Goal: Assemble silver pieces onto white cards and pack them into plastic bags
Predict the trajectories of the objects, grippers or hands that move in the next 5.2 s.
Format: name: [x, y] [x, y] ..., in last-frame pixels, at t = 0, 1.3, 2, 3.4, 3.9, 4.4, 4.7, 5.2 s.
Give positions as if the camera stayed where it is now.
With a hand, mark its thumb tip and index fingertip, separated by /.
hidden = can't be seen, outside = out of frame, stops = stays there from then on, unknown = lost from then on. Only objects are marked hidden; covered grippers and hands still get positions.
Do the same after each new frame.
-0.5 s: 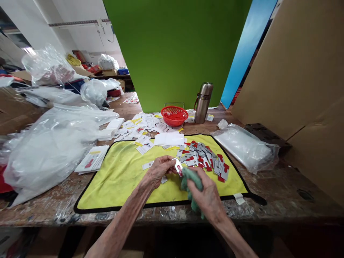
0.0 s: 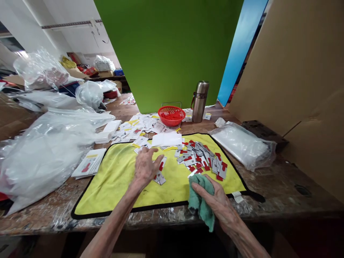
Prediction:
green wiping cloth: [200, 199] [198, 185] [199, 198] [189, 170] [194, 200] [207, 205] [206, 205] [203, 195]
silver piece with red tab: hidden [184, 166] [170, 174] hidden hidden hidden hidden hidden
left hand: [164, 156]/[163, 155] [183, 161]/[180, 166] [171, 165]/[166, 167] [189, 160]/[185, 164] [179, 160]/[177, 166] [187, 162]/[188, 159] [183, 164]/[185, 160] [183, 163]/[184, 167]
right hand: [192, 183]/[195, 183] [190, 175]/[191, 166] [190, 183]/[192, 185] [190, 173]/[185, 158] [187, 182]/[186, 183] [201, 188]/[202, 190] [201, 188]/[202, 190] [199, 179]/[199, 177]

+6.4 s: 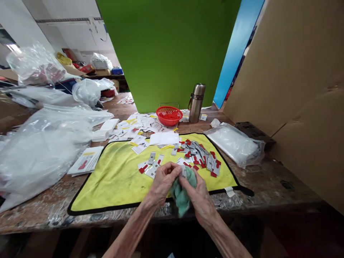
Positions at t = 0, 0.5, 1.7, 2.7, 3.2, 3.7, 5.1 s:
green wiping cloth: [183, 191] [197, 211] [198, 200] [203, 200] [185, 177] [187, 202] [195, 184]
silver piece with red tab: [193, 171] [193, 171] [193, 171] [193, 171] [185, 171] [177, 171] hidden
left hand: [184, 166]/[181, 171] [185, 172]/[179, 164] [168, 160]/[166, 163] [184, 162]/[185, 163] [183, 160]/[179, 167] [173, 160]/[172, 164] [192, 162]/[188, 163]
right hand: [181, 174]/[181, 169] [192, 191]/[194, 194] [191, 183]/[194, 186] [201, 182]/[201, 182] [186, 185]/[177, 172] [182, 181]/[183, 185] [193, 170]/[195, 165]

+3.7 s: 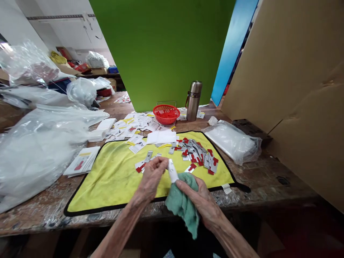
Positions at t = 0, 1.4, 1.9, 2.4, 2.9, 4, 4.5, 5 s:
green wiping cloth: [182, 201] [191, 183] [198, 199] [201, 177] [195, 184] [191, 176] [183, 170] [189, 193]
silver piece with red tab: hidden [186, 163] [157, 169] [157, 169] [157, 169] [157, 169] hidden hidden
silver piece with red tab: hidden hidden hidden [186, 166] [186, 168] [155, 155] stops
left hand: [169, 159]/[168, 164] [187, 161]/[183, 162] [182, 162]/[181, 159] [191, 162]/[186, 167] [187, 161]/[183, 164] [188, 170]/[183, 170] [181, 158]/[176, 162] [177, 159]/[172, 166]
right hand: [177, 180]/[179, 185] [188, 169]/[191, 163] [194, 181]/[195, 182] [199, 166]/[196, 161] [190, 172]/[191, 167] [187, 163]/[189, 163] [183, 181]/[173, 168] [183, 174]/[186, 177]

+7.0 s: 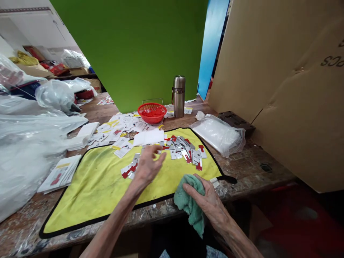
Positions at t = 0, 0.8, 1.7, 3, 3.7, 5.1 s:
green wiping cloth: [190, 201] [212, 171] [189, 203] [191, 176] [192, 210] [191, 215]
silver piece with red tab: hidden hidden hidden [180, 165] [150, 171] hidden
left hand: [165, 153]/[164, 151] [192, 149]/[191, 152] [171, 149]/[169, 149] [182, 154]/[176, 157] [197, 165]/[198, 155] [191, 164]/[192, 154]
right hand: [184, 184]/[188, 188] [204, 160]/[203, 159] [183, 185]/[187, 190] [185, 169]/[185, 164] [187, 191]/[187, 186] [187, 197]/[188, 192]

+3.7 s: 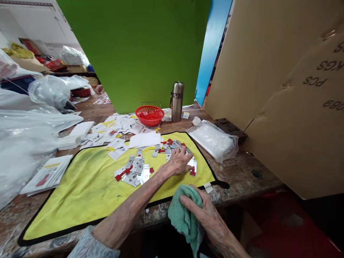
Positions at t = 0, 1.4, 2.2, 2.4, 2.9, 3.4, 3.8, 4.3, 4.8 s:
green wiping cloth: [185, 215] [185, 220] [185, 185] [187, 183] [188, 196] [189, 196] [177, 159] [174, 192] [185, 199]
silver piece with red tab: hidden [194, 169] [175, 166] [178, 173] [150, 183] stops
silver piece with red tab: hidden hidden hidden hidden hidden [184, 159] [179, 162] [170, 166] hidden
left hand: [192, 169]/[194, 159] [186, 168]/[188, 159] [178, 161]/[172, 163] [181, 164]/[174, 166] [167, 155]/[167, 155] [183, 152]/[182, 151] [179, 152]/[175, 155] [172, 161]/[165, 165] [180, 160]/[182, 154]
right hand: [182, 196]/[182, 190] [181, 201]/[182, 197] [187, 187]/[178, 177] [185, 176]/[184, 169] [181, 181]/[187, 187] [184, 182]/[186, 186] [180, 165]/[176, 151] [168, 172]/[169, 175] [179, 182]/[182, 187]

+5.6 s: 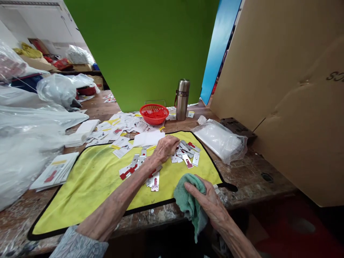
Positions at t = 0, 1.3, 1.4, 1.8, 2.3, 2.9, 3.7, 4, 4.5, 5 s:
green wiping cloth: [190, 201] [182, 191] [182, 193] [187, 189] [179, 173] [191, 183] [178, 177] [173, 182] [195, 189] [197, 189]
silver piece with red tab: hidden hidden hidden [165, 150] [170, 170] hidden hidden hidden hidden hidden
silver piece with red tab: hidden hidden hidden hidden hidden hidden [169, 157] [159, 163] hidden hidden
left hand: [179, 144]/[181, 147] [157, 152]/[156, 153] [165, 152]/[167, 147] [165, 150]/[164, 152] [176, 166]/[174, 169] [167, 151]/[169, 151] [172, 155]/[170, 159] [169, 161]/[168, 163] [155, 156]/[153, 157] [184, 156]/[181, 155]
right hand: [185, 184]/[189, 190] [176, 177]/[180, 183] [175, 177]/[181, 184] [194, 163]/[186, 166] [171, 157]/[173, 160] [186, 166]/[187, 170] [173, 158]/[174, 163] [169, 165]/[169, 168] [191, 169]/[190, 171] [198, 170]/[195, 171]

